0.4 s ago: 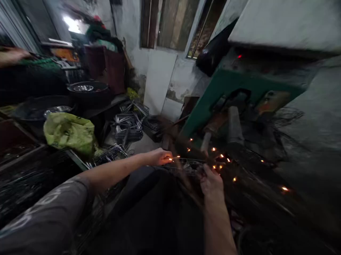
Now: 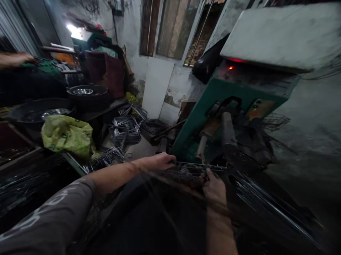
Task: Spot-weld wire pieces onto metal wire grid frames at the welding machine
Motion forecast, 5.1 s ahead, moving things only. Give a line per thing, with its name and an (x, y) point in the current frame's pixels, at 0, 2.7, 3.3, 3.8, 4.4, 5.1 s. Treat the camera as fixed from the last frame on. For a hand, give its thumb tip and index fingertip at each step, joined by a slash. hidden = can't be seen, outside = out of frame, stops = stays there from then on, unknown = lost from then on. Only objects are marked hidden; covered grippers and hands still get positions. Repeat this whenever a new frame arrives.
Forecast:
metal wire grid frame: (193, 171) (189, 168) (190, 172) (203, 178) (208, 175) (210, 171)
left hand: (173, 167)/(175, 165) (168, 164)/(165, 163) (167, 167)/(163, 165) (182, 172)/(177, 169) (189, 171)/(183, 169) (192, 167)/(187, 167)

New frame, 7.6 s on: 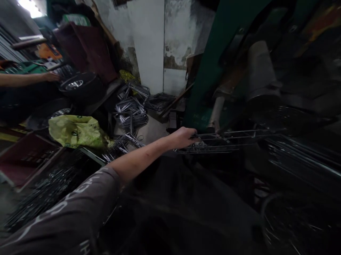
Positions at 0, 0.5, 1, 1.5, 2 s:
metal wire grid frame: (224, 142) (224, 142) (230, 153) (235, 152) (231, 146)
short metal wire piece: hidden hidden hidden (214, 149) (216, 141)
left hand: (200, 140)/(194, 141) (199, 141)/(194, 141) (205, 150)/(200, 149) (207, 152)/(203, 150) (205, 144)/(201, 145)

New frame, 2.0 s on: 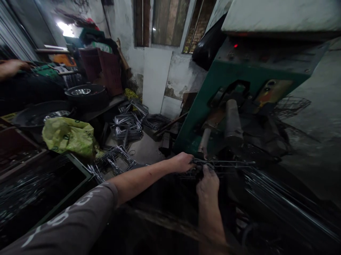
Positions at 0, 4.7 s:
metal wire grid frame: (216, 169) (165, 217)
left hand: (195, 165)/(192, 166) (132, 189)/(130, 199)

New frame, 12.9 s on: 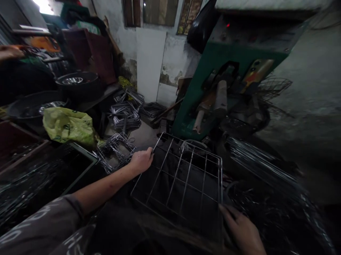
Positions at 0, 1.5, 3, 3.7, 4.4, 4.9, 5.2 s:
metal wire grid frame: (178, 183) (176, 191) (179, 180) (173, 175) stops
left hand: (152, 154)/(150, 152) (163, 146)/(166, 142) (164, 145)/(165, 144) (161, 146)/(163, 145) stops

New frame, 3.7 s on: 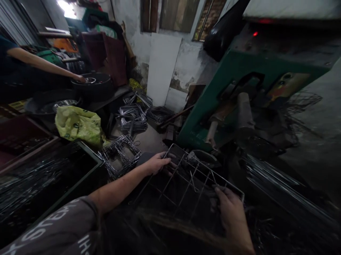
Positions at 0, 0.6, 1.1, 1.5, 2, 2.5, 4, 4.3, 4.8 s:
metal wire grid frame: (184, 195) (184, 193) (185, 193) (184, 195) (184, 186) (183, 184) (193, 176) (191, 178) (204, 182)
short metal wire piece: (212, 178) (214, 177) (215, 179) (208, 180) (208, 178) hidden (211, 155) (212, 154) hidden
left hand: (172, 159)/(173, 158) (172, 159)/(173, 157) (172, 159)/(173, 157) (170, 158)/(172, 157) (167, 157)/(169, 156) (165, 153)/(166, 152) (174, 146)/(176, 146) (174, 146)/(176, 145) (192, 148)/(193, 150)
right hand: (214, 187)/(214, 187) (213, 181)/(216, 182) (212, 183)/(214, 181) (209, 182)/(212, 182) (208, 178)/(203, 180) unknown

